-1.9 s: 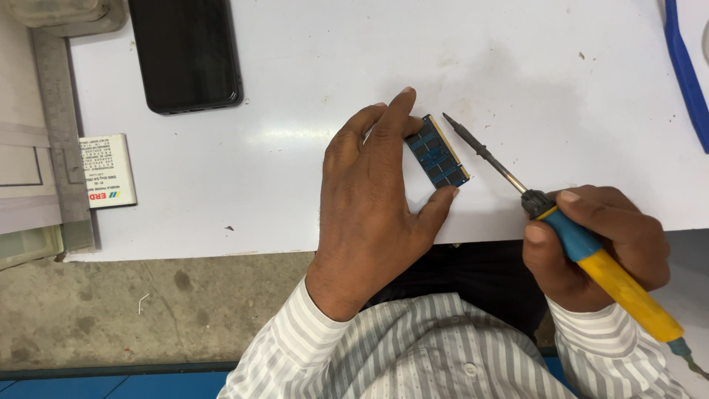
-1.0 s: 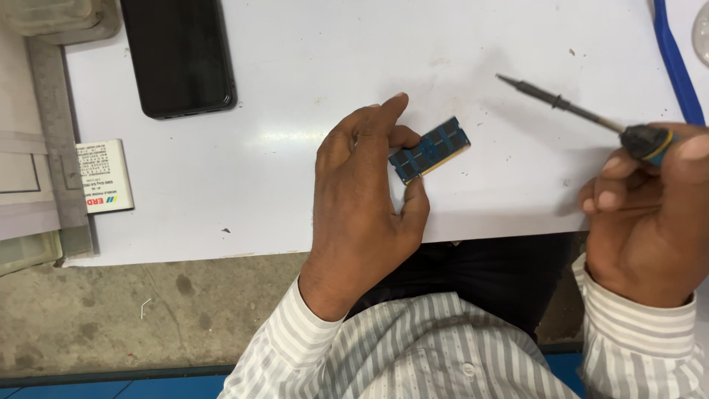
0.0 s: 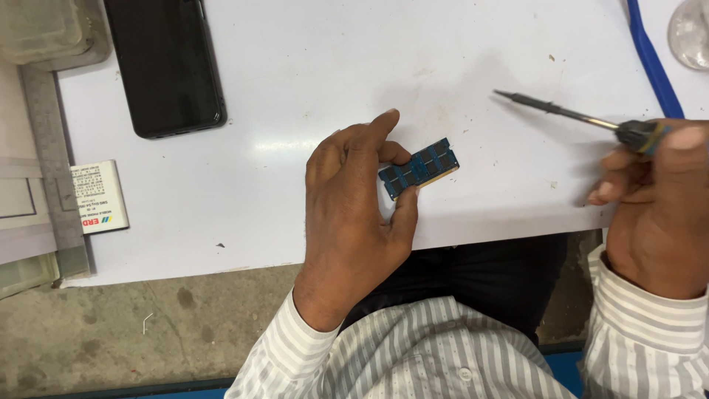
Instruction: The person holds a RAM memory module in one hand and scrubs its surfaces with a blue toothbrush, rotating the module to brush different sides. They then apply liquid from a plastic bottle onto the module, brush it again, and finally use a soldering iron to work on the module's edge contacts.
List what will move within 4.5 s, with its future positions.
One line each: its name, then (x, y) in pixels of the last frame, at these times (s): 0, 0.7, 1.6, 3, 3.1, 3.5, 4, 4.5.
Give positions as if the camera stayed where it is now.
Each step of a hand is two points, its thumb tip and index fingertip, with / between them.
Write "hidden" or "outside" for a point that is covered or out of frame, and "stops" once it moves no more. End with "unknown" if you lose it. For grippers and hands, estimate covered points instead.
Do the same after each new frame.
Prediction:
blue and yellow soldering iron: (634, 134) (606, 190) (611, 180) (567, 223) (567, 223) (569, 223) (565, 223) (563, 231)
left hand: (409, 191)/(393, 116) (419, 184)/(378, 118) (416, 197)/(403, 133) (399, 199)/(379, 128) (398, 198)/(379, 128) (399, 197)/(381, 124) stops
right hand: (665, 152)/(641, 162) (606, 188)/(623, 177) (626, 190)/(623, 180) (557, 223)/(582, 203) (557, 223)/(582, 205) (561, 224)/(584, 211) (554, 223)/(581, 204) (550, 228)/(579, 220)

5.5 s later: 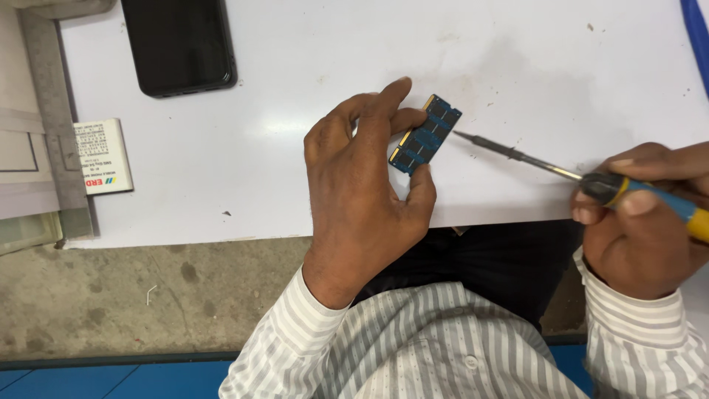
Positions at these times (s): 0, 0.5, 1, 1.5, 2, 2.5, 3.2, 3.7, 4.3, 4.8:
blue RAM module: (425, 135) (427, 123) (451, 44) (445, 46) (445, 55) (444, 57) (442, 57) (443, 64) stops
blue and yellow soldering iron: (615, 190) (651, 147) (687, 141) (638, 162) (630, 160) (612, 172) (609, 173) (633, 165) (614, 173) (613, 172)
left hand: (414, 170)/(401, 87) (406, 159)/(455, 33) (447, 50)/(442, 33) (430, 51)/(428, 30) (438, 74)/(438, 38) (437, 78)/(437, 40) (436, 79)/(436, 42) (438, 85)/(428, 52) (445, 83)/(444, 50) (444, 85)/(443, 49)
right hand: (628, 181)/(629, 171) (660, 140)/(651, 146) outside/(687, 148) (625, 152)/(654, 143) (606, 151)/(642, 142) (585, 167)/(624, 153) (584, 168)/(623, 153) (609, 153)/(645, 147) (586, 168)/(629, 154) (586, 164)/(628, 157)

